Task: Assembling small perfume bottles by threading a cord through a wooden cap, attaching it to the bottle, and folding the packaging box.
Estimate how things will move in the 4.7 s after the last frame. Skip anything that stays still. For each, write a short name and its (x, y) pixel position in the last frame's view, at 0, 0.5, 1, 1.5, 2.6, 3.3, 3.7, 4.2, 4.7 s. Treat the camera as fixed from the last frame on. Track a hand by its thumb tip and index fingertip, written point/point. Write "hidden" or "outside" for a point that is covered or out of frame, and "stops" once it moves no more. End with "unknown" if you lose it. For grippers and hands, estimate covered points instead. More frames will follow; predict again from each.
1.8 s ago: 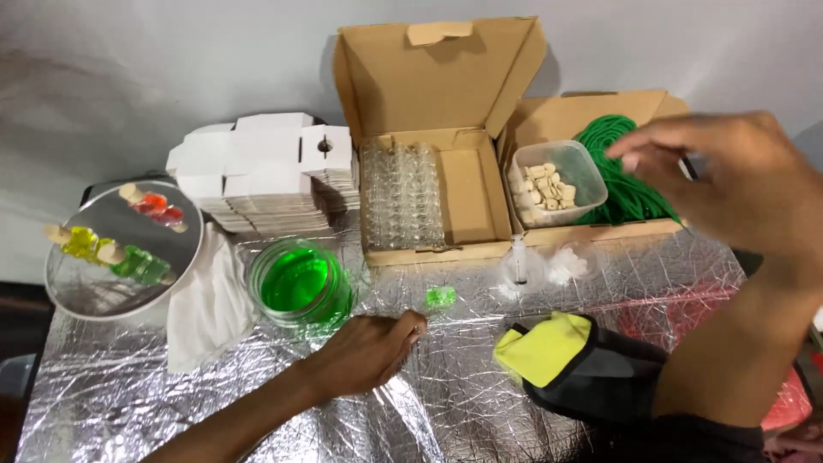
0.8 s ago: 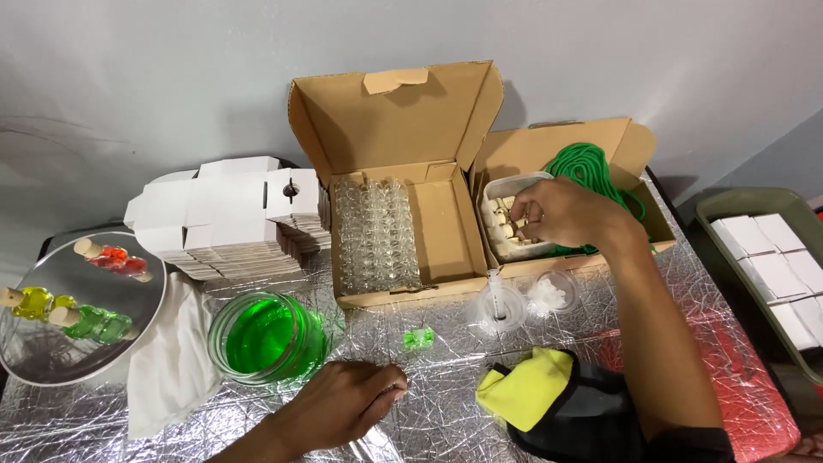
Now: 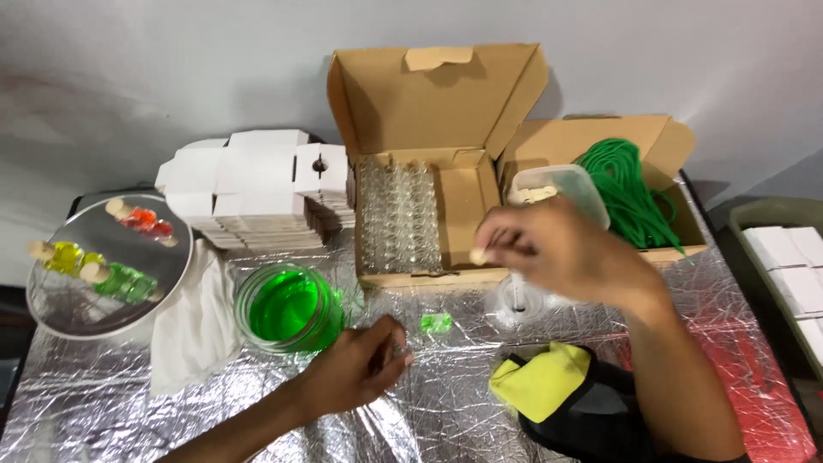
wooden bottle cap: (478, 256) (465, 279) (454, 300) stops
small wooden bead: hidden hidden hidden hidden hidden (542, 194) (481, 258) (401, 342) (411, 354)
left hand: (409, 364)/(403, 351) (405, 362)/(407, 342) (410, 363)/(410, 347) (413, 364)/(415, 344) (414, 364)/(416, 349) (412, 362)/(413, 350) (406, 367)/(395, 343) (403, 355)/(405, 352) (417, 363)/(406, 371)
right hand: (493, 261)/(477, 260) (465, 297)/(460, 320) (585, 191)/(563, 199) (586, 223)/(576, 241) (556, 199)/(539, 195) (545, 203)/(546, 197) (413, 342)/(421, 333) (411, 316)/(422, 328) (672, 142)/(663, 145)

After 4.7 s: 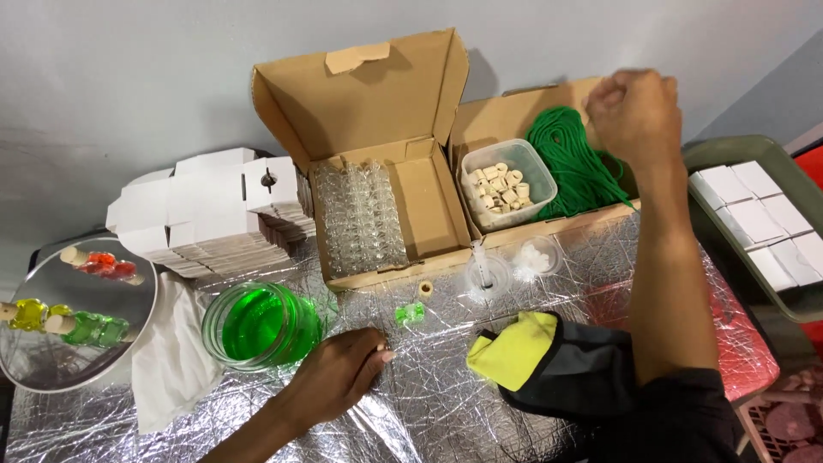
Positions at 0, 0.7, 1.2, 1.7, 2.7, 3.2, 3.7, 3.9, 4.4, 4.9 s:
small wooden bead: (381, 347) (383, 353) (377, 344) (364, 337) (370, 349) (369, 352) (365, 346) (365, 348) (367, 350) (374, 354)
single green cord: hidden hidden (692, 47) (497, 286) (434, 311) (426, 292) (525, 414) (445, 331) (525, 415) (511, 287)
left hand: (386, 355)/(379, 364) (392, 361)/(382, 363) (381, 353)/(374, 360) (370, 344)/(368, 359) (377, 361)/(387, 343) (376, 363)/(386, 348) (371, 357)/(382, 339) (369, 361)/(378, 347) (371, 358)/(381, 343) (379, 363)/(389, 350)
right hand: (598, 104)/(590, 109) (594, 111)/(579, 117) (752, 21)/(733, 30) (511, 265)/(471, 244) (518, 369)/(464, 373) (482, 347)/(467, 354) (494, 341)/(478, 332) (415, 330)/(403, 325) (423, 321)/(404, 324) (539, 248)/(543, 266)

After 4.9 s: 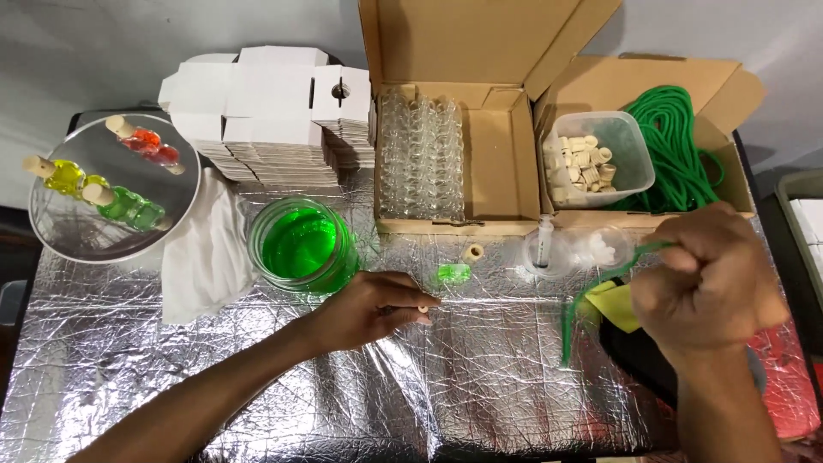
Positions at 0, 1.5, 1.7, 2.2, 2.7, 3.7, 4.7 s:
wooden bottle cap: (473, 252) (477, 259) (485, 254) (489, 267) (483, 276) hidden (482, 274)
small wooden bead: (423, 309) hidden hidden hidden (418, 294) (417, 293) hidden
single green cord: (604, 277) (580, 275) (578, 275) (586, 279) (584, 283) (559, 285) (578, 282)
left hand: (426, 319)/(440, 308) (406, 286)/(416, 281) (410, 289)/(418, 282) (386, 299)/(419, 275) (406, 298)/(426, 295) (409, 297)/(423, 290) (419, 295)/(425, 277)
right hand: (665, 242)/(647, 262) (482, 273)/(482, 255) (484, 270)/(487, 245) (486, 284)/(486, 261) (500, 279)/(492, 255) (493, 293)/(480, 277) (481, 290)/(478, 267)

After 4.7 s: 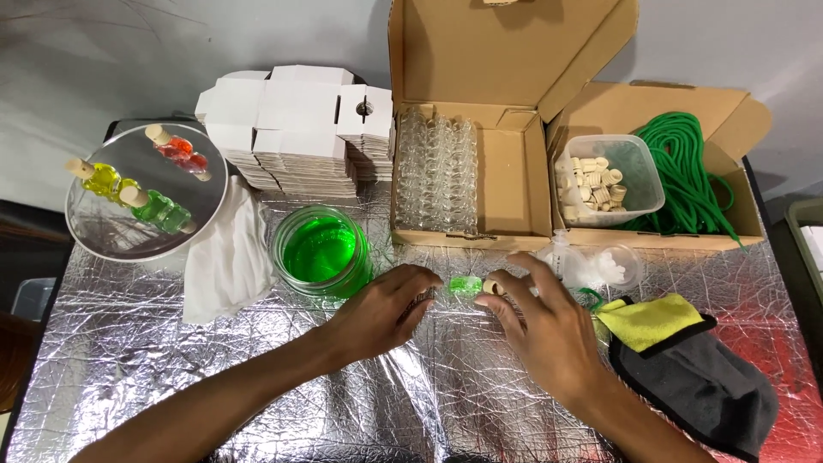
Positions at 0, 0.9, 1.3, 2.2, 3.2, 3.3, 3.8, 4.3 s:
wooden bottle cap: (492, 287) (472, 297) (441, 324) (432, 323) (437, 303) stops
single green cord: (588, 297) (585, 301) (569, 303) (567, 301) (538, 289) stops
left hand: (431, 305)/(438, 287) (438, 325)/(446, 285) (436, 336)/(442, 317) (433, 330)/(447, 321) (431, 309)/(441, 292) (433, 309)/(440, 296) (433, 308)/(442, 311) (432, 306)/(439, 314)
right hand: (491, 302)/(489, 279) (465, 315)/(469, 285) (453, 335)/(451, 313) (496, 311)/(491, 296) (473, 319)/(468, 306) stops

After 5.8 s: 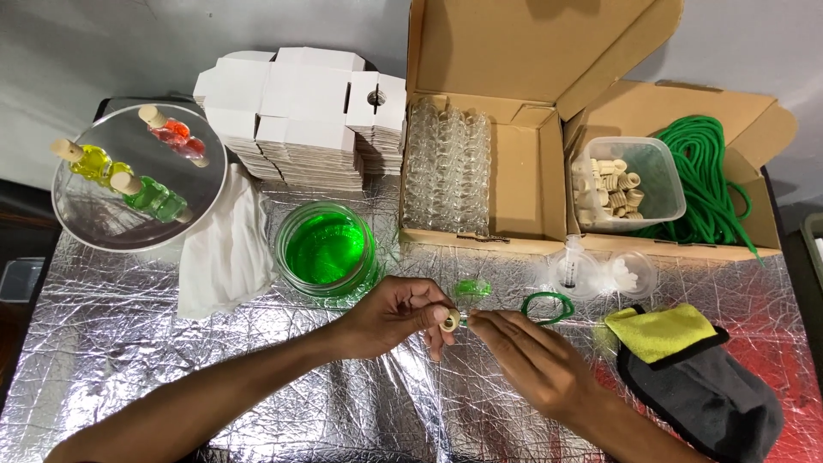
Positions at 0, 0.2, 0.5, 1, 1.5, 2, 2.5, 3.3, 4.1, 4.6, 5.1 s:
wooden bottle cap: (449, 319) (448, 319) (449, 320) (452, 323) (454, 326) (456, 324) (454, 314) (457, 323) (449, 332) (445, 341) (441, 356)
single green cord: (547, 305) (545, 306) (542, 306) (543, 304) (535, 301) (521, 299) (504, 327) (488, 317) (480, 331) (478, 350) (475, 369)
left hand: (445, 316)/(453, 323) (444, 316)/(452, 324) (445, 317)/(453, 325) (447, 323)/(454, 325) (451, 343)/(459, 304) (450, 338)/(463, 316) (447, 331)/(453, 293) (446, 337)/(452, 317) (433, 319)/(446, 324) (436, 320)/(435, 332) (423, 340)/(440, 343)
right hand: (493, 334)/(477, 328) (487, 334)/(474, 327) (479, 337)/(469, 330) (474, 333)/(471, 323) (471, 334)/(463, 338) (471, 326)/(454, 326) (475, 338)/(484, 305) (472, 339)/(473, 322) (464, 349)/(462, 328) (455, 366)/(456, 333) (449, 365)/(451, 347)

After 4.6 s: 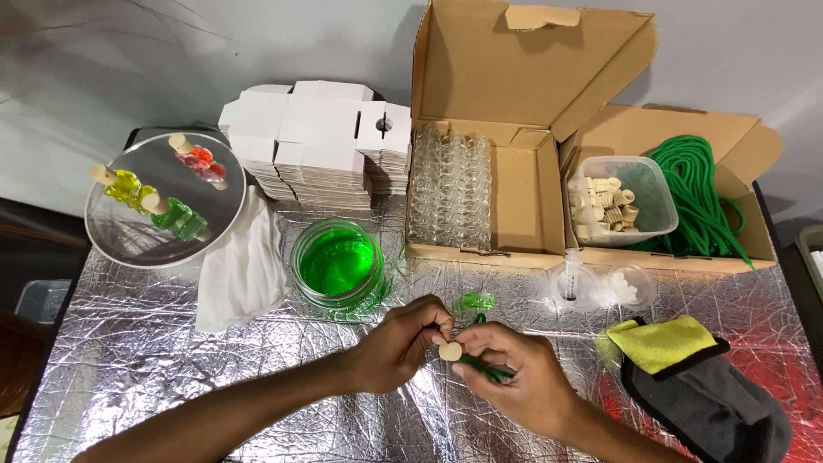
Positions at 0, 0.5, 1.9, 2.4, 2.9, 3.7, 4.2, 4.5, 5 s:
wooden bottle cap: (450, 351) (446, 365) (452, 348) (449, 347) (447, 333) (448, 343) (447, 345) (450, 343) (447, 332)
single green cord: (482, 360) (479, 377) (472, 369) (511, 349) (464, 350) (458, 369) (475, 356) (468, 374) (476, 380)
left hand: (441, 330)/(441, 342) (430, 350)/(446, 353) (458, 363)/(457, 351) (454, 357)/(455, 345) (449, 348)/(454, 330) (451, 343)/(452, 344) (447, 353)/(448, 341) (450, 343)/(458, 341) (448, 328)/(462, 328)
right hand: (460, 376)/(461, 344) (454, 373)/(456, 356) (466, 360)/(464, 344) (660, 323)/(668, 328) (450, 383)/(460, 373) (478, 346)/(471, 336) (449, 382)/(446, 373) (441, 407)/(441, 411) (452, 396)/(447, 390)

